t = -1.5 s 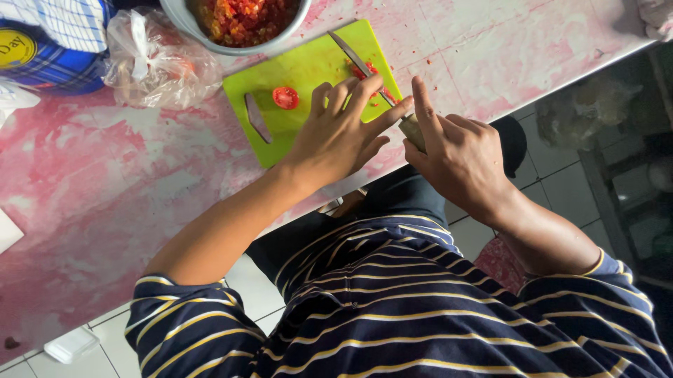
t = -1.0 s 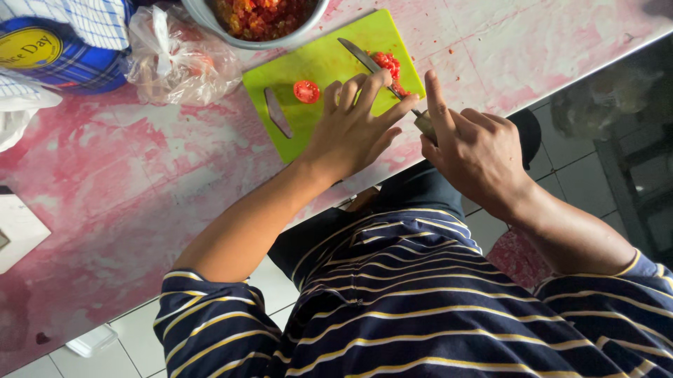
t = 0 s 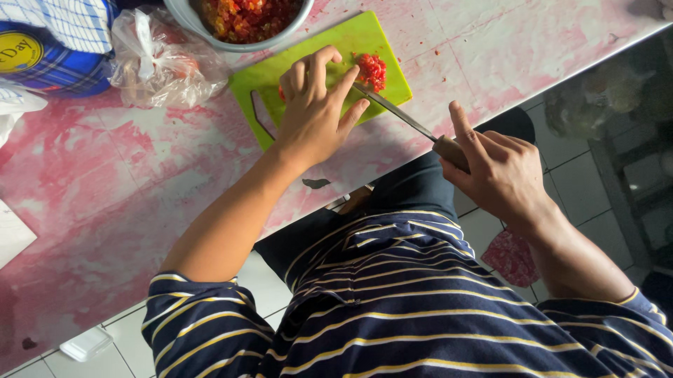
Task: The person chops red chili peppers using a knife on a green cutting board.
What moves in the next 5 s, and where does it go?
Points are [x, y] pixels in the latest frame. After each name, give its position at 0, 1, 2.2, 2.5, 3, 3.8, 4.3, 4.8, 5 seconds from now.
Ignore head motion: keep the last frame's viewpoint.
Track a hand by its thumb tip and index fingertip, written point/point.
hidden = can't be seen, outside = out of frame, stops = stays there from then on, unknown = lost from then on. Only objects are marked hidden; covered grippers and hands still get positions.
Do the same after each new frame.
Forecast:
wooden-handled knife: [429, 134] [395, 131] [418, 124] [400, 128] [382, 133] [358, 136] [356, 136] [346, 117] [350, 120]
red tomato half: [282, 92] [282, 92] [282, 92] [282, 92] [326, 103] [327, 102] [326, 101] [324, 101] [320, 102]
left hand: [365, 104]/[355, 70] [351, 84]/[346, 63] [328, 75]/[326, 63] [331, 114]/[314, 85] [329, 113]/[320, 88] [331, 114]/[318, 99] [330, 113]/[323, 102] stops
right hand: [440, 165]/[453, 104] [410, 157]/[398, 125] [435, 150]/[425, 119] [415, 151]/[406, 125] [395, 160]/[392, 135] [371, 172]/[358, 137] [369, 171]/[356, 137] [354, 148]/[344, 116] [362, 154]/[350, 121]

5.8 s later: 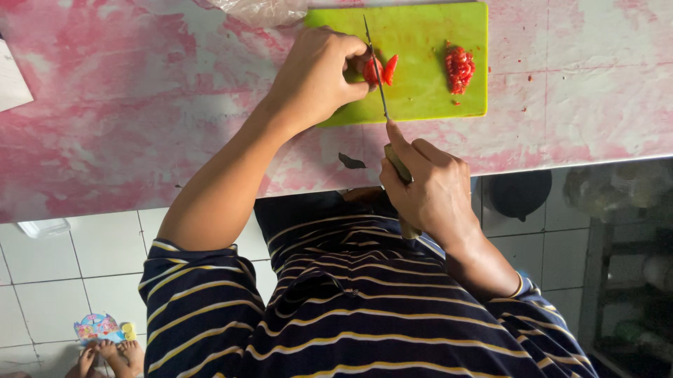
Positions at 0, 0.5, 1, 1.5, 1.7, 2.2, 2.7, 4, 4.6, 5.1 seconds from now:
wooden-handled knife: [387, 122] [382, 104] [396, 118] [388, 118] [386, 115] [382, 99] [398, 124] [388, 121] [379, 109] [387, 122]
red tomato half: [374, 69] [374, 70] [374, 71] [373, 72] [375, 71] [374, 71] [372, 74] [364, 59] stops
left hand: [369, 84]/[362, 70] [367, 84]/[366, 70] [370, 85]/[366, 71] [368, 85]/[363, 66] [366, 85]/[363, 66] [370, 81]/[366, 59] [365, 86]/[367, 63] [357, 72]/[357, 51] [358, 72]/[356, 66] [357, 69]/[354, 67]
right hand: [384, 162]/[386, 124] [380, 139]/[381, 102] [396, 157]/[394, 118] [384, 158]/[386, 118] [381, 157]/[386, 116] [378, 138]/[379, 98] [397, 159]/[401, 117] [389, 155]/[394, 111] [375, 150]/[378, 107] [389, 154]/[389, 114]

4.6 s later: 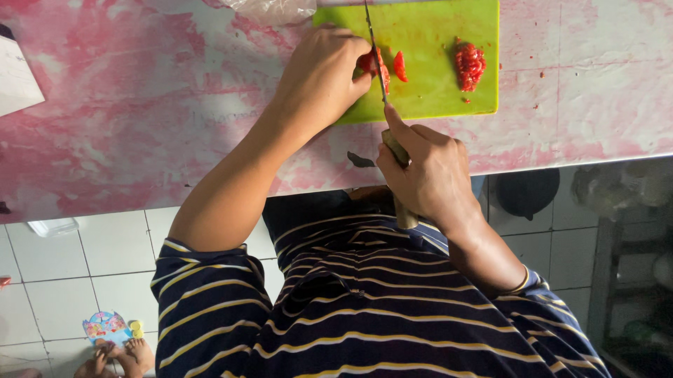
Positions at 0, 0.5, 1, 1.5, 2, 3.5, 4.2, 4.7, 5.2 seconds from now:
wooden-handled knife: [387, 109] [395, 121] [391, 114] [385, 107] [381, 102] [378, 112] [416, 139] [399, 134] [422, 120]
red tomato half: [371, 64] [371, 62] [372, 62] [374, 64] [381, 71] [383, 74] [383, 86] [380, 78] [381, 79]
left hand: [366, 72]/[363, 65] [365, 69]/[362, 67] [367, 70]/[364, 54] [366, 69]/[366, 57] [365, 67]/[363, 51] [361, 66]/[357, 52] [362, 72]/[357, 57] [357, 68]/[353, 54] [356, 67]/[359, 54]
right hand: [383, 150]/[386, 106] [397, 154]/[397, 114] [392, 151]/[395, 106] [382, 145]/[386, 102] [378, 137]/[380, 96] [374, 147]/[377, 106] [418, 173]/[425, 133] [392, 165]/[399, 123] [416, 155]/[426, 110]

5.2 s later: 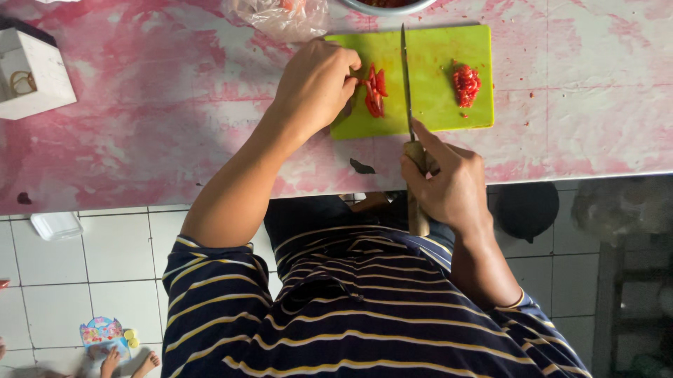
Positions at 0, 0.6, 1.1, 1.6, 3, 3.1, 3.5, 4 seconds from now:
wooden-handled knife: [411, 128] [436, 122] [434, 121] [415, 132] [395, 113] stops
red tomato half: [374, 90] [380, 94] [390, 82] [363, 75] [373, 83] [375, 85] [375, 83] [366, 85]
left hand: [352, 79]/[355, 68] [381, 70]/[380, 69] [402, 99]/[400, 89] [379, 93]/[381, 85] [370, 87]/[371, 83] [372, 89]/[374, 83] [371, 89]/[371, 83] [365, 92]/[368, 89]
right hand: [405, 160]/[415, 119] [434, 157]/[445, 116] [431, 155]/[441, 112] [417, 166]/[424, 116] [390, 148]/[394, 100] [390, 150]/[394, 102] [386, 154]/[389, 105] [386, 145]/[384, 102]

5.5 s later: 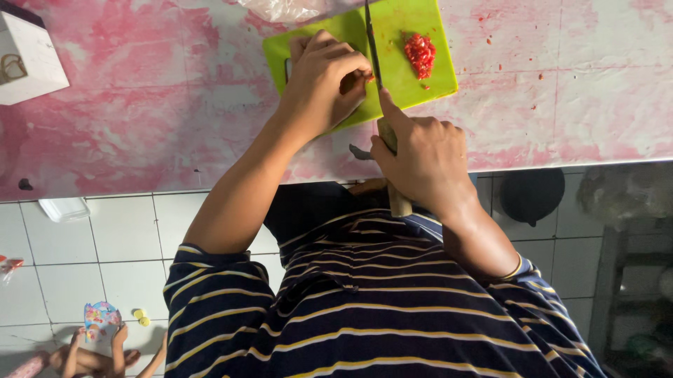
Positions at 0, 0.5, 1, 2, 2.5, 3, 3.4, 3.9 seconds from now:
wooden-handled knife: [383, 105] [380, 115] [378, 106] [383, 119] [385, 116] [384, 125] [396, 114] [390, 113]
red tomato half: [364, 76] [362, 76] [355, 76] [349, 87] [353, 86] [354, 86] [351, 89] [347, 82]
right hand: [376, 143]/[383, 91] [372, 150]/[376, 98] [369, 142]/[375, 92] [374, 154]/[381, 106] [374, 152]/[382, 100] [373, 162]/[381, 113] [387, 146]/[397, 98] [380, 146]/[394, 98]

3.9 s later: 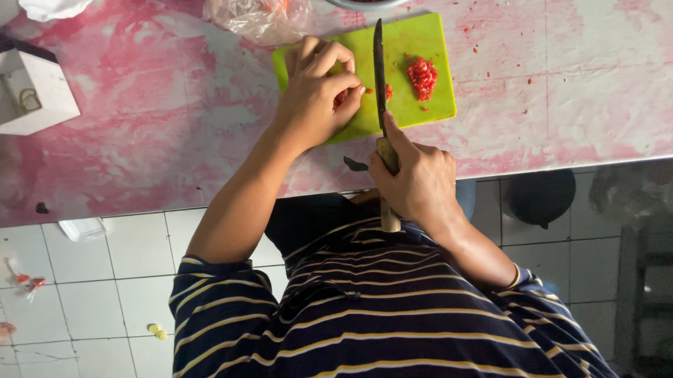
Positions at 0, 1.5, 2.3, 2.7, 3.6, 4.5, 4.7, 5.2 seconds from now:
wooden-handled knife: [384, 126] [413, 141] [410, 127] [393, 129] [394, 136] [388, 130] [385, 132] [386, 126]
red tomato half: [342, 98] [376, 81] [372, 105] stops
left hand: [357, 91]/[355, 91] [378, 83]/[375, 79] [373, 111]/[374, 103] stops
right hand: [375, 158]/[387, 111] [410, 172]/[416, 128] [403, 160]/[410, 112] [389, 157]/[388, 117] [388, 171]/[393, 126] [376, 164]/[387, 112] [373, 167]/[383, 121] [376, 160]/[386, 112]

